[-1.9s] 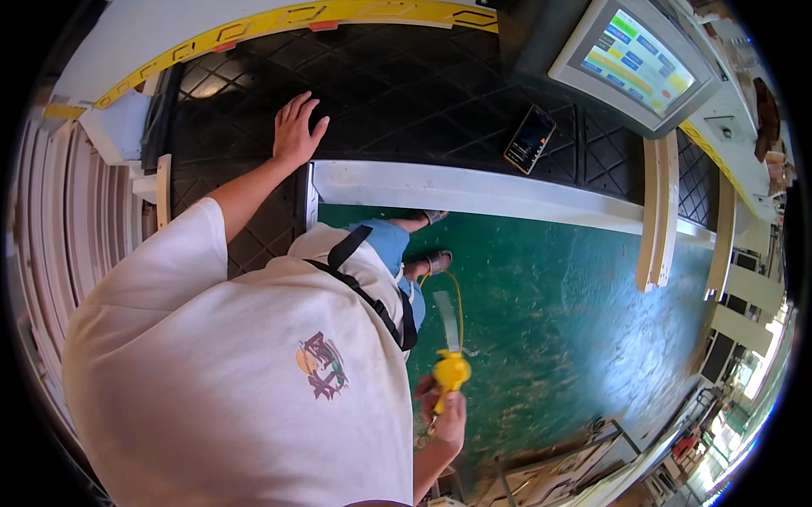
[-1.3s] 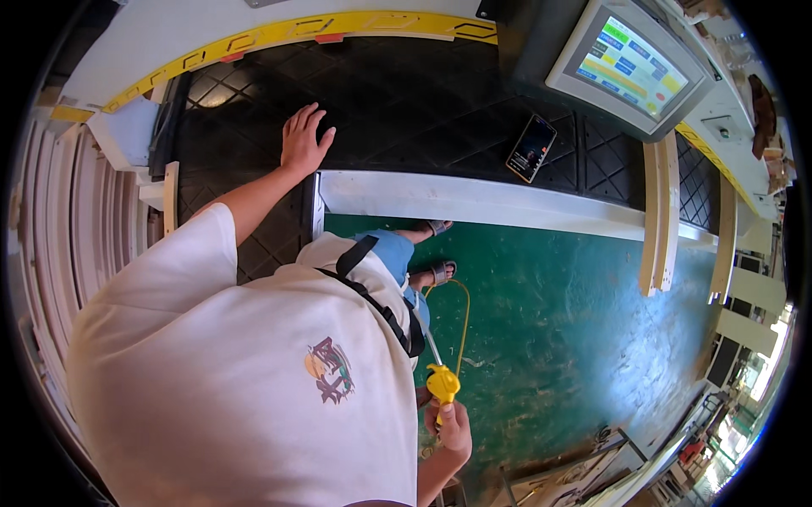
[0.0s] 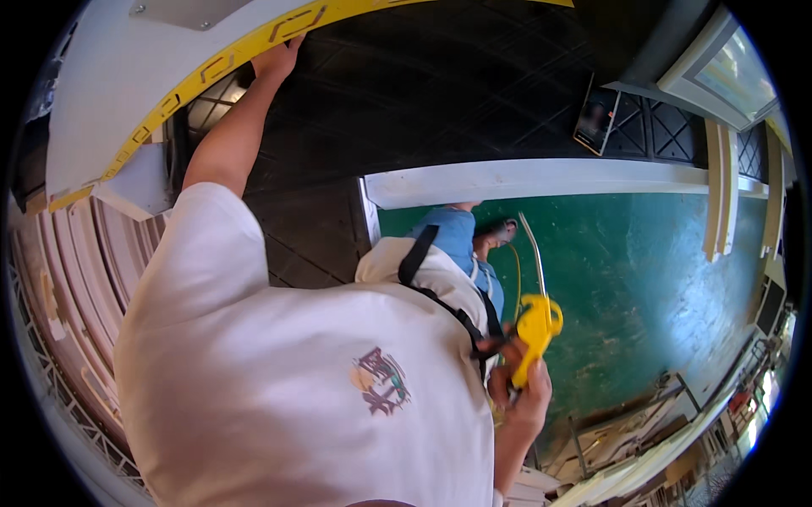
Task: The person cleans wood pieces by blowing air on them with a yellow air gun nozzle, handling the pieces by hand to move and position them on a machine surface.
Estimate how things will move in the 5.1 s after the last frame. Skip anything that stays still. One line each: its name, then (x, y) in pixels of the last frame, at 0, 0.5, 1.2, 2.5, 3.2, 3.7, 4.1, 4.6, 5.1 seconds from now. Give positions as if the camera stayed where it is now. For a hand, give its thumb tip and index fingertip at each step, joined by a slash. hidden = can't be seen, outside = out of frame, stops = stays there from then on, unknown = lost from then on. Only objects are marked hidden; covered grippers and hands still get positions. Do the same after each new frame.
yellow air blow gun: (537, 324) (475, 200) (536, 102) (445, 195) (485, 230) (482, 255) (491, 262) (505, 272) (603, 363)
pair of drilled wooden slats: hidden (349, 104) (373, 133) (368, 147) (371, 138) (376, 128) (382, 144) (390, 158) (506, 255)
left hand: (306, 31)/(284, 21) (354, 137)/(322, 104) (382, 162)/(352, 124) (333, 220)/(297, 187) (376, 172)/(348, 127) (373, 151)/(350, 114) (389, 156)/(372, 127) (388, 181)/(374, 148) (505, 274)/(534, 249)
right hand: (542, 356)/(507, 325) (492, 222)/(455, 212) (538, 124)/(544, 144) (456, 222)/(479, 209) (487, 259)/(496, 243) (486, 279)/(493, 267) (490, 286)/(496, 274) (503, 298)/(506, 285) (599, 359)/(613, 349)

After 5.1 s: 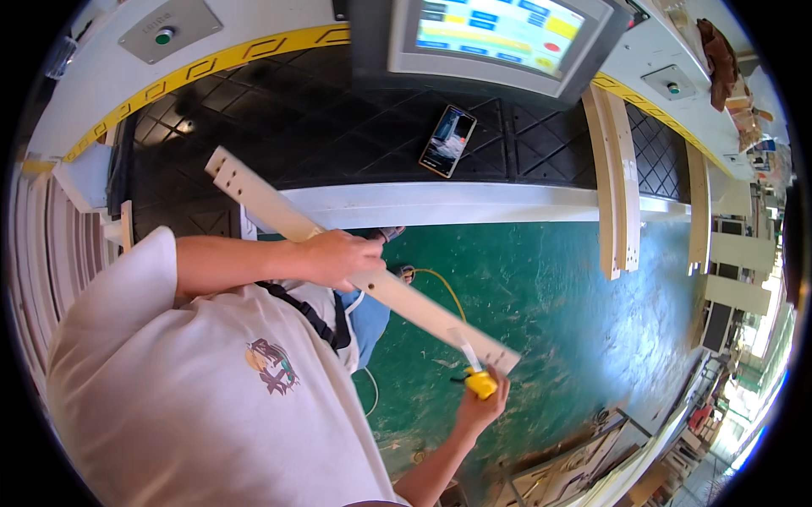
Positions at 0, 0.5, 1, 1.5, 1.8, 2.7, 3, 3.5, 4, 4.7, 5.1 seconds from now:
yellow air blow gun: (480, 382) (462, 423) (498, 431) (559, 415) (573, 408) (594, 348) (605, 295) (605, 312) (618, 287) (586, 348) (531, 335)
pair of drilled wooden slats: (355, 267) (461, 305) (532, 301) (593, 268) (599, 263) (618, 209) (616, 165) (610, 160) (602, 148) stops
left hand: (353, 284)/(380, 261) (445, 331)/(466, 325) (513, 330)/(529, 328) (576, 300)/(589, 298) (585, 293)/(596, 291) (605, 222)/(619, 225) (605, 168)/(601, 140) (602, 151)/(589, 136) (596, 131)/(581, 119) (408, 246)/(407, 243) (189, 316)/(184, 310)
right hand: (475, 378)/(489, 366) (460, 426)/(486, 410) (487, 430)/(507, 425) (548, 412)/(563, 406) (561, 407)/(576, 399) (586, 345)/(598, 339) (598, 296)/(611, 288) (597, 312)/(589, 311) (606, 286)/(600, 286) (576, 331)/(578, 324) (503, 290)/(491, 290)

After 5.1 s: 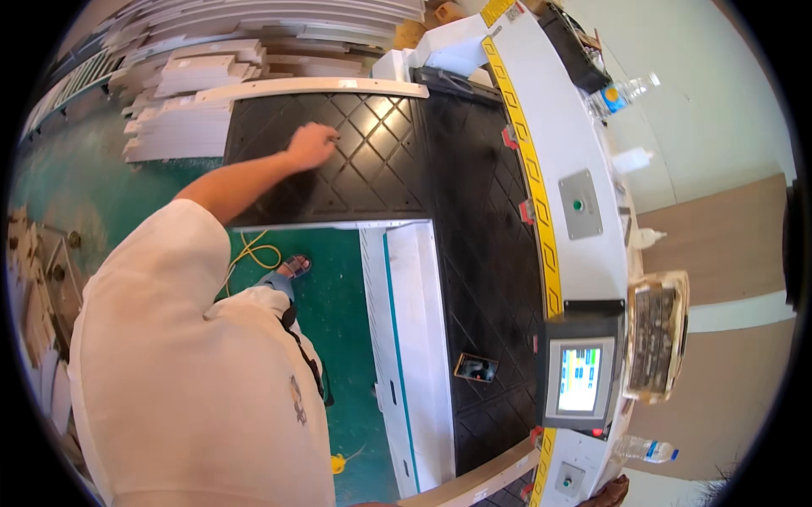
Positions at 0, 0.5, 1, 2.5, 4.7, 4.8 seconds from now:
yellow air blow gun: (337, 464) (364, 327) (383, 235) (392, 238) (369, 240) (340, 233)
single drilled wooden slat: (317, 85) (338, 103) (360, 180) (420, 209) (394, 195) (393, 195)
left hand: (331, 143)/(334, 136) (311, 112)/(312, 95) (336, 189)/(346, 167) (354, 204)/(368, 182) (299, 156)/(296, 179) (299, 156)/(294, 178)
right hand: (372, 430)/(363, 421) (356, 342)/(347, 317) (385, 250)/(370, 256) (396, 254)/(398, 248) (375, 260)/(372, 249) (351, 256)/(347, 242)

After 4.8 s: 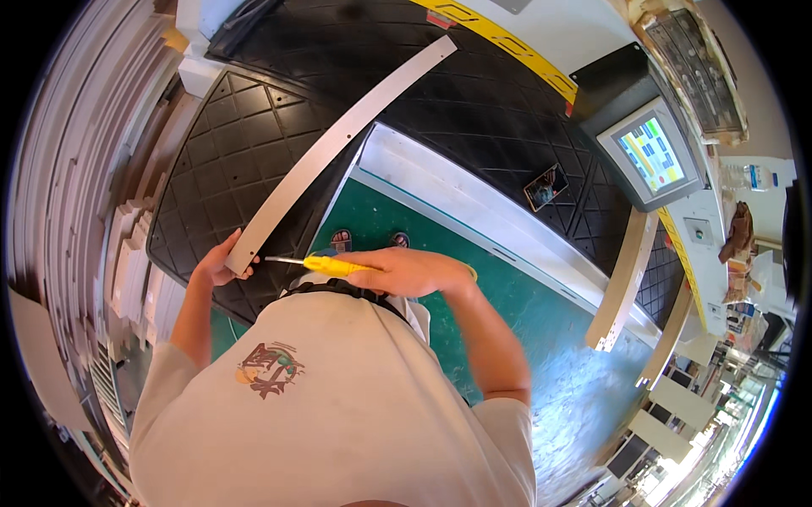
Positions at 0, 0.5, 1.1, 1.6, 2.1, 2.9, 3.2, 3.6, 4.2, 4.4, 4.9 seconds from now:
yellow air blow gun: (325, 265) (318, 260) (307, 260) (405, 170) (484, 136) (462, 279) (459, 280) (471, 259) (439, 169) (434, 160) (437, 156)
single drilled wooden slat: (325, 148) (330, 145) (345, 147) (338, 159) (335, 158) (315, 130) (277, 118) (272, 94) (273, 83) (270, 74) (277, 76)
left hand: (237, 228)/(256, 239) (241, 235)/(254, 239) (256, 259)/(242, 231) (245, 271)/(232, 245) (243, 268)/(231, 243) (295, 170)/(281, 149) (272, 146)/(258, 136) (278, 110)/(261, 102) (282, 95)/(267, 89) (273, 91)/(258, 82) (277, 96)/(264, 89)
right hand: (352, 275)/(339, 255) (342, 278)/(329, 260) (328, 270)/(320, 255) (411, 186)/(416, 175) (483, 153)/(487, 149) (448, 303)/(436, 286) (451, 291)/(440, 277) (461, 273)/(450, 256) (430, 194)/(416, 187) (425, 186)/(412, 178) (423, 179)/(416, 174)

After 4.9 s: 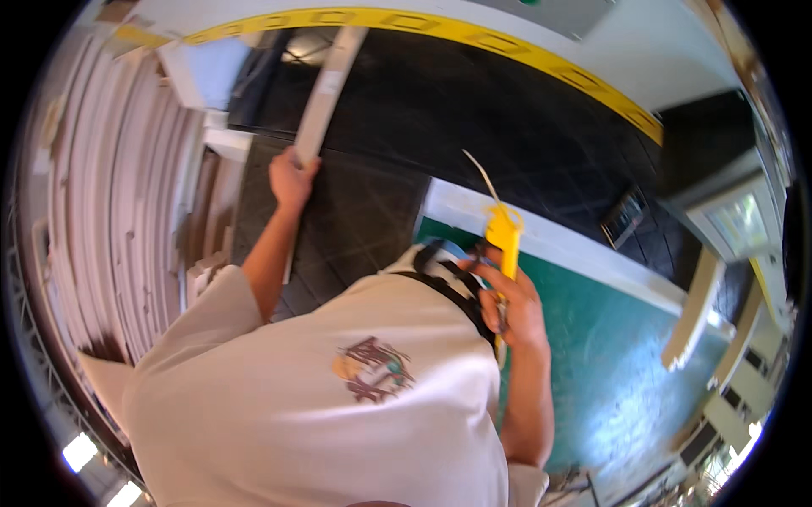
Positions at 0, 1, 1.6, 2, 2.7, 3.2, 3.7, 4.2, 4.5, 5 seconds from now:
yellow air blow gun: (504, 231) (471, 238) (470, 238) (470, 238) (459, 232) (492, 186) (546, 131) (483, 195) (451, 232) (400, 247)
left hand: (316, 159)/(300, 154) (321, 155)/(303, 148) (317, 157)/(298, 147) (322, 157)/(302, 148) (321, 154)/(302, 149) (322, 154)/(303, 153) (321, 153)/(303, 157) (321, 155)/(304, 155) (320, 153)/(301, 147) (326, 129)/(304, 121)
right hand: (491, 267)/(483, 249) (468, 275)/(456, 260) (466, 277)/(457, 259) (466, 276)/(457, 259) (455, 273)/(446, 255) (473, 255)/(473, 209) (497, 207)/(517, 147) (463, 268)/(461, 217) (443, 276)/(426, 249) (405, 278)/(403, 266)

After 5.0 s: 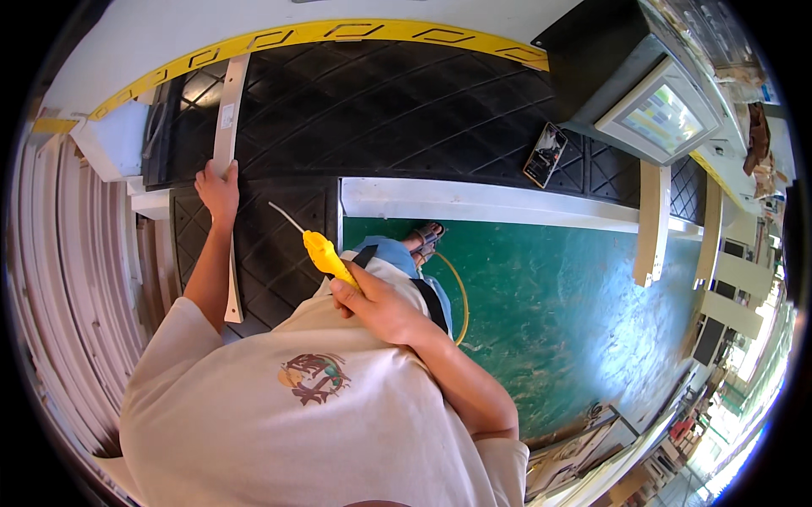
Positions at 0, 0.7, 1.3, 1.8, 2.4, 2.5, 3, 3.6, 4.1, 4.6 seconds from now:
yellow air blow gun: (322, 253) (327, 247) (331, 249) (333, 247) (334, 247) (334, 247) (334, 246) (334, 246) (347, 249) (468, 287)
right hand: (333, 282)/(333, 271) (337, 280)/(344, 256) (339, 281)/(346, 258) (341, 279)/(347, 259) (342, 279)/(348, 258) (342, 279)/(349, 257) (342, 278)/(347, 257) (343, 279)/(348, 257) (360, 283)/(358, 261) (466, 325)/(472, 300)

